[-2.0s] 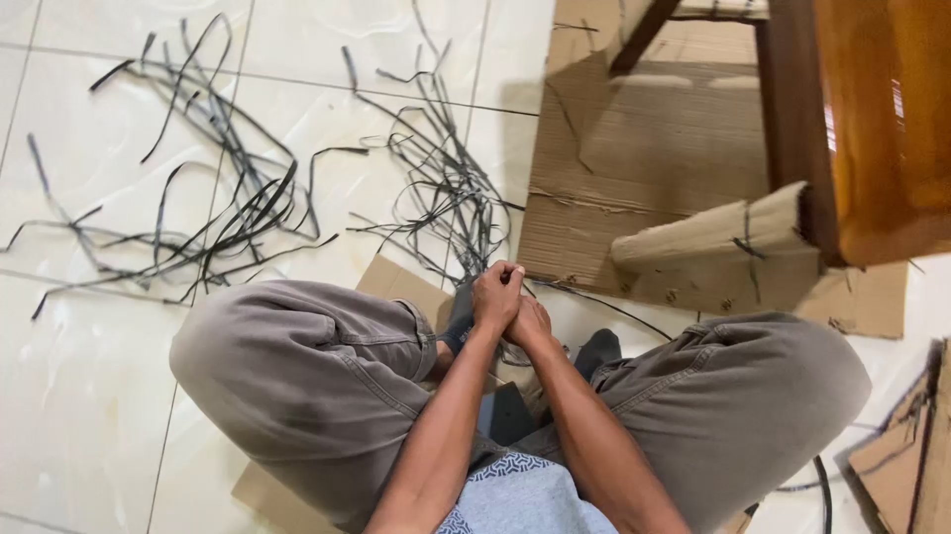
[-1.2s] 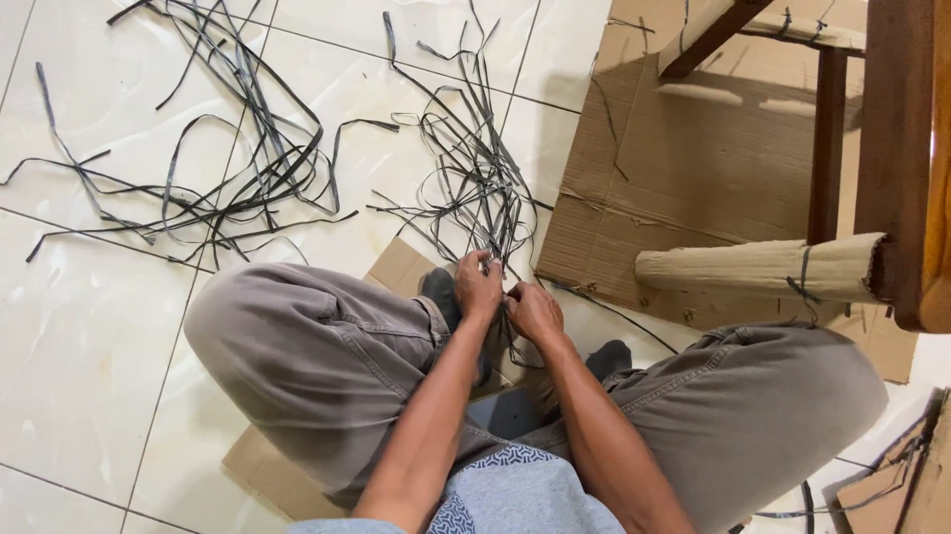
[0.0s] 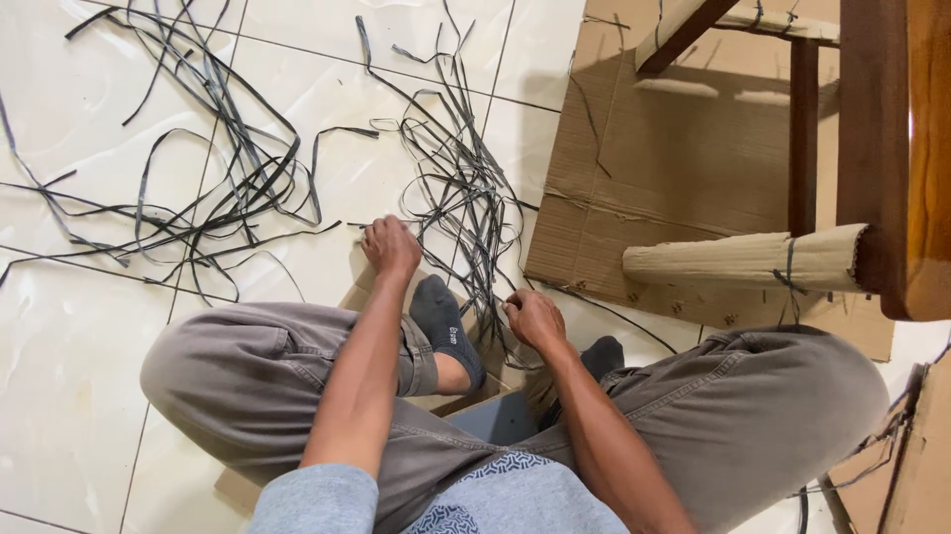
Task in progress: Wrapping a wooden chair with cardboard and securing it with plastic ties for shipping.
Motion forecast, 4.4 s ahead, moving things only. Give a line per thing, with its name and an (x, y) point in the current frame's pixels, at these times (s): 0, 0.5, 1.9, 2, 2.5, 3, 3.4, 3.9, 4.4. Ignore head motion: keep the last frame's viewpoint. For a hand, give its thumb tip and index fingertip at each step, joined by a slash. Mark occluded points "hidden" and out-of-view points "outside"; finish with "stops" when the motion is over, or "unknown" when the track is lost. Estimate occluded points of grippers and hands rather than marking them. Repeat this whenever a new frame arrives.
tangled bunch of black plastic ties: (465, 190) (464, 203) (463, 186) (463, 185) (461, 188) (434, 186) (384, 172) (376, 171) (376, 171)
left hand: (405, 230)/(399, 230) (425, 157)/(425, 148) (480, 284)/(486, 272) (480, 281)/(488, 265) (484, 273)/(455, 274) (446, 253)/(448, 260) (352, 251)/(349, 246) (420, 245)/(414, 230) (469, 268)/(475, 260)
right hand: (507, 308)/(508, 306) (506, 295)/(507, 293) (509, 304)/(513, 294) (503, 303)/(516, 293) (481, 315)/(485, 301) (475, 314)/(468, 287) (491, 304)/(496, 286) stops

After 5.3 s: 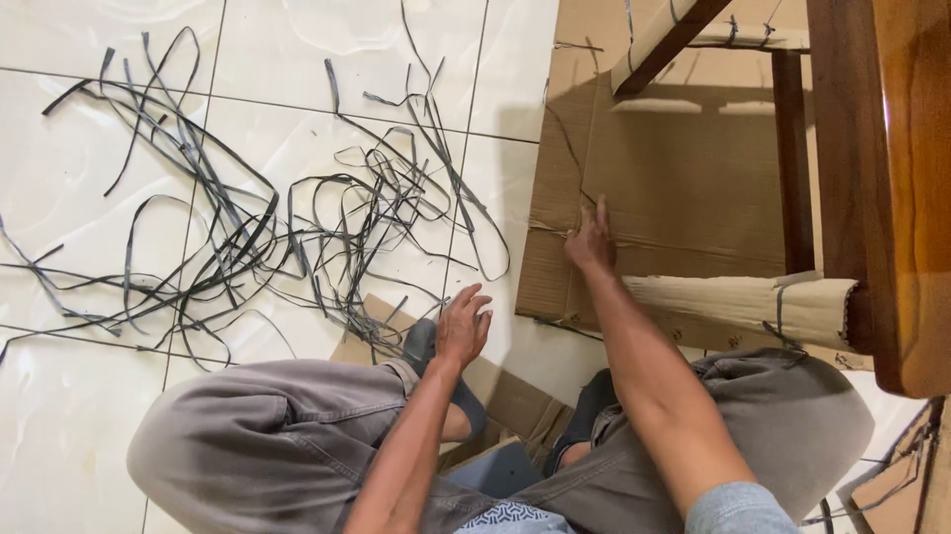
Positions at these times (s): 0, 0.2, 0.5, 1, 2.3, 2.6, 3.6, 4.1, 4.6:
thin black plastic tie: (574, 154) (575, 154) (560, 183) (517, 310) (574, 345) (601, 343) (637, 276) (649, 262) (630, 288)
left hand: (487, 312)/(490, 301) (489, 313)/(489, 304) (495, 310)/(496, 300) (516, 303)/(511, 302) (590, 332)/(580, 318) (590, 358)/(600, 349) (638, 296)/(641, 284) (654, 287)/(664, 269) (628, 301)/(623, 282)
right hand: (573, 233)/(583, 208) (579, 231)/(586, 203) (568, 254)/(566, 235) (522, 342)/(520, 321) (581, 381)/(580, 381) (618, 370)/(614, 361) (737, 335)/(725, 331) (711, 326)/(705, 311) (713, 357)/(707, 342)

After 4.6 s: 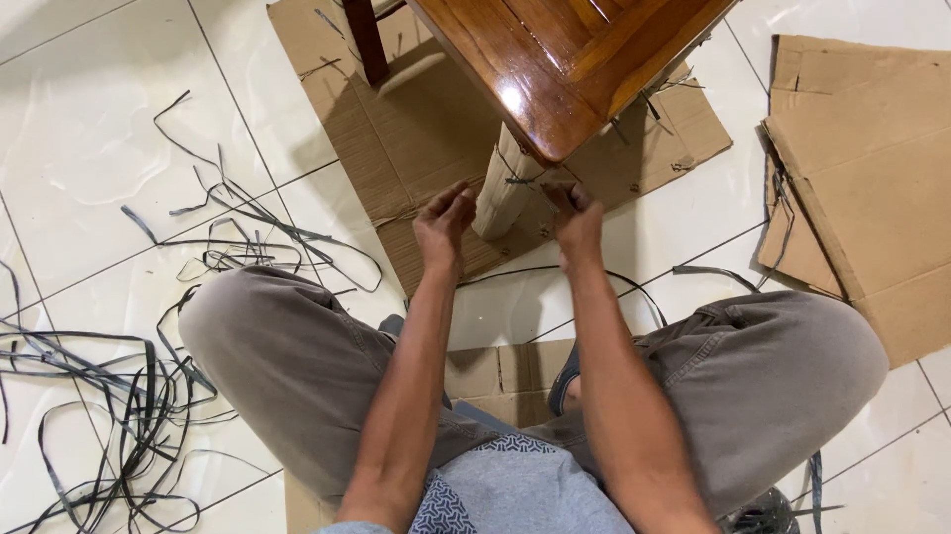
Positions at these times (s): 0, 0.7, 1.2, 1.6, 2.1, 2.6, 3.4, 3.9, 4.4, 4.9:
tangled bunch of black plastic ties: (235, 245) (235, 245) (235, 245) (235, 245) (235, 245) (235, 245) (235, 245) (235, 245) (235, 245) (194, 397)
thin black plastic tie: (481, 193) (500, 207) (498, 211) (495, 211) (515, 213) (515, 214) (484, 239) (401, 258) (380, 282) (362, 329)
left hand: (469, 192)/(463, 186) (498, 211)/(499, 207) (498, 217)/(498, 213) (496, 223)/(500, 217) (475, 213)/(477, 207) (474, 212)/(477, 205) (479, 262)/(476, 259) (408, 321)/(406, 314) (369, 371)/(360, 370) (369, 377)/(364, 375)
right hand: (551, 195)/(544, 190) (512, 213)/(508, 221) (502, 225)/(499, 235) (494, 232)/(493, 241) (548, 214)/(544, 224) (552, 210)/(549, 223) (482, 225)/(480, 236) (411, 277)/(412, 281) (392, 297)/(394, 290) (366, 348)/(363, 341)

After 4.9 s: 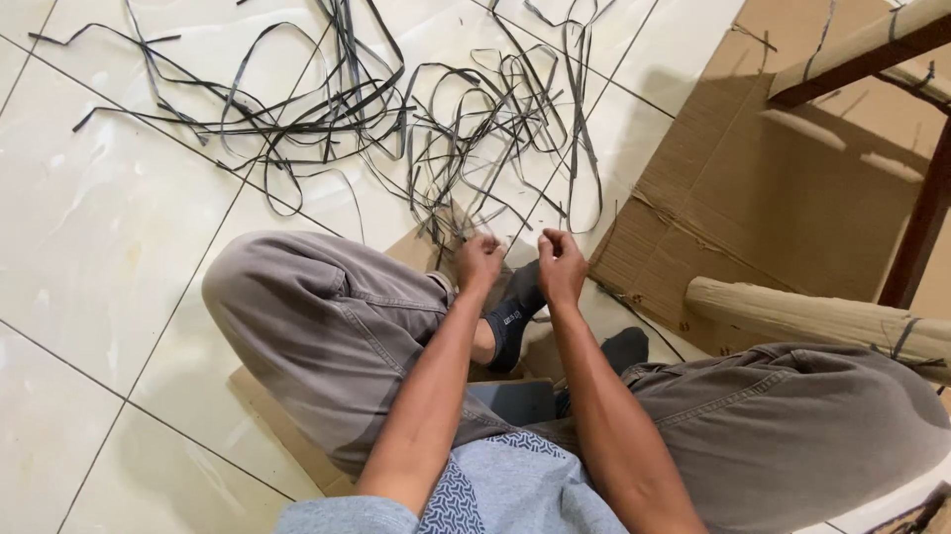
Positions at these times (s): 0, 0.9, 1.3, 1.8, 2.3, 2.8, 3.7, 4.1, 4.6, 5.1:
tangled bunch of black plastic ties: (468, 141) (478, 138) (483, 136) (491, 143) (497, 147) (503, 154) (551, 148) (541, 145) (536, 126) (536, 126)
thin black plastic tie: (556, 223) (558, 217) (564, 212) (545, 211) (584, 225) hidden hidden (665, 175) stops
thin black plastic tie: hidden hidden hidden (529, 210) (548, 226) (548, 253) (630, 232) (768, 194) (645, 200) (599, 164)
left hand: (502, 252)/(499, 247) (442, 240)/(432, 246) (459, 203)/(450, 203) (529, 205)/(526, 209) (516, 199)/(517, 203) (553, 276)/(553, 268) (530, 263)/(532, 263) (498, 227)/(501, 228) (583, 192)/(589, 178) (512, 153)/(520, 150)
right hand: (542, 238)/(544, 230) (546, 229)/(549, 225) (554, 222)/(562, 213) (545, 213)/(536, 231) (594, 221)/(588, 235) (541, 228)/(539, 242) (765, 155)/(738, 160) (759, 159)/(726, 160) (625, 183)/(609, 191) (677, 185)/(666, 183)

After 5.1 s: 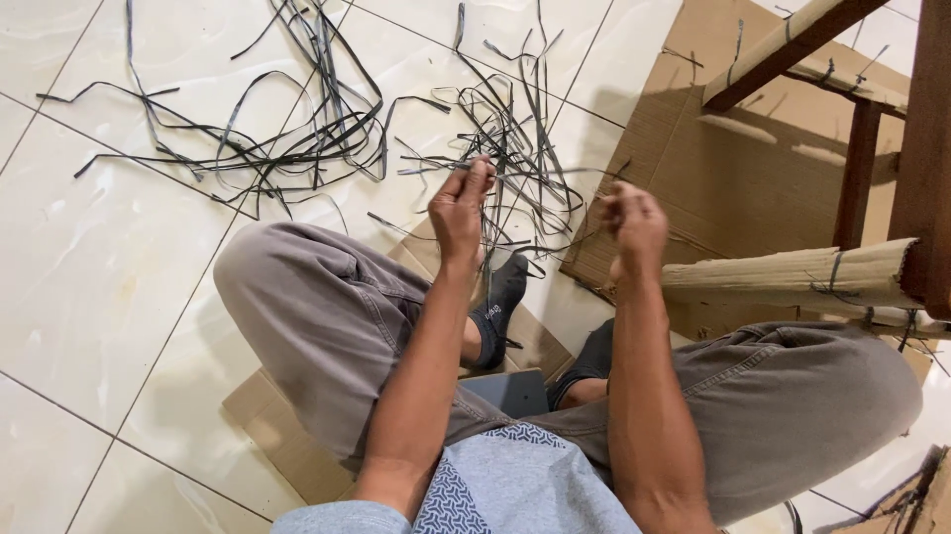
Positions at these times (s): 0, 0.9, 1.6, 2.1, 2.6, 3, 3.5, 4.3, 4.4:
thin black plastic tie: (557, 172) (523, 201) (613, 225) (660, 282) (739, 332) (779, 263) (759, 232) (753, 287) (756, 287)
left hand: (479, 164)/(486, 161) (496, 176)/(500, 173) (452, 169)/(410, 179) (620, 218)/(625, 206) (705, 310)/(709, 303) (780, 257)/(778, 253) (779, 232)/(765, 235) (749, 291)/(744, 293) (754, 290)/(749, 292)
right hand: (628, 189)/(618, 188) (535, 218)/(533, 215) (618, 226)/(612, 237) (706, 318)/(698, 325) (832, 339)/(820, 343) (771, 314)/(778, 319) (793, 320)/(801, 324) (772, 312)/(761, 312) (776, 306)/(760, 313)

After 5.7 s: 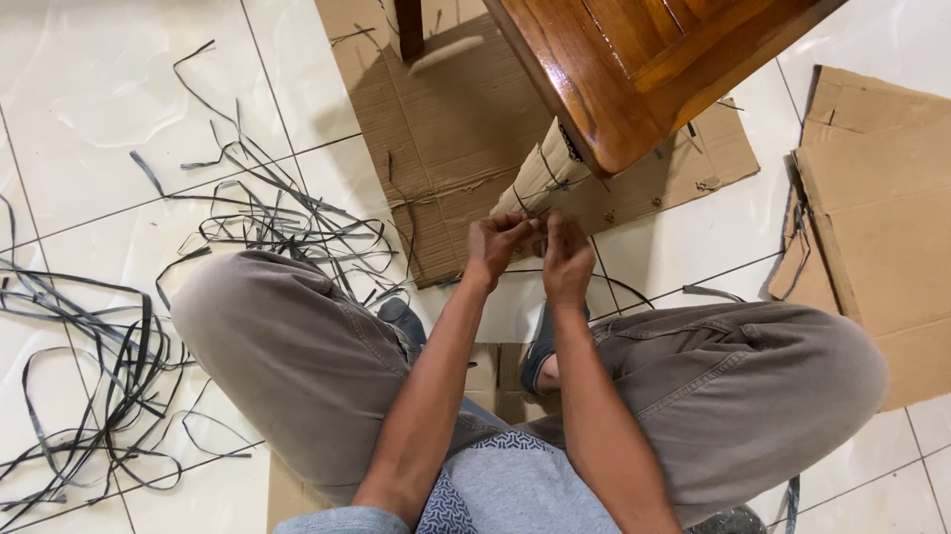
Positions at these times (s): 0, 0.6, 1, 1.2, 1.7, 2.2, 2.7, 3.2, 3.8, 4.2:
left hand: (536, 225)/(532, 223) (526, 237)/(532, 226) (512, 231)/(511, 223) (514, 221)/(510, 218) (498, 197)/(513, 208) (517, 214)/(516, 214) (518, 217)/(500, 211) (511, 211)/(510, 217) (493, 184)/(492, 193) (500, 209)/(498, 225)
right hand: (553, 214)/(543, 221) (533, 224)/(533, 220) (528, 223)/(517, 211) (526, 227)/(513, 211) (526, 219)/(521, 218) (533, 218)/(529, 213) (528, 226)/(521, 218) (530, 219)/(531, 213) (532, 218)/(535, 224) (544, 214)/(552, 220)

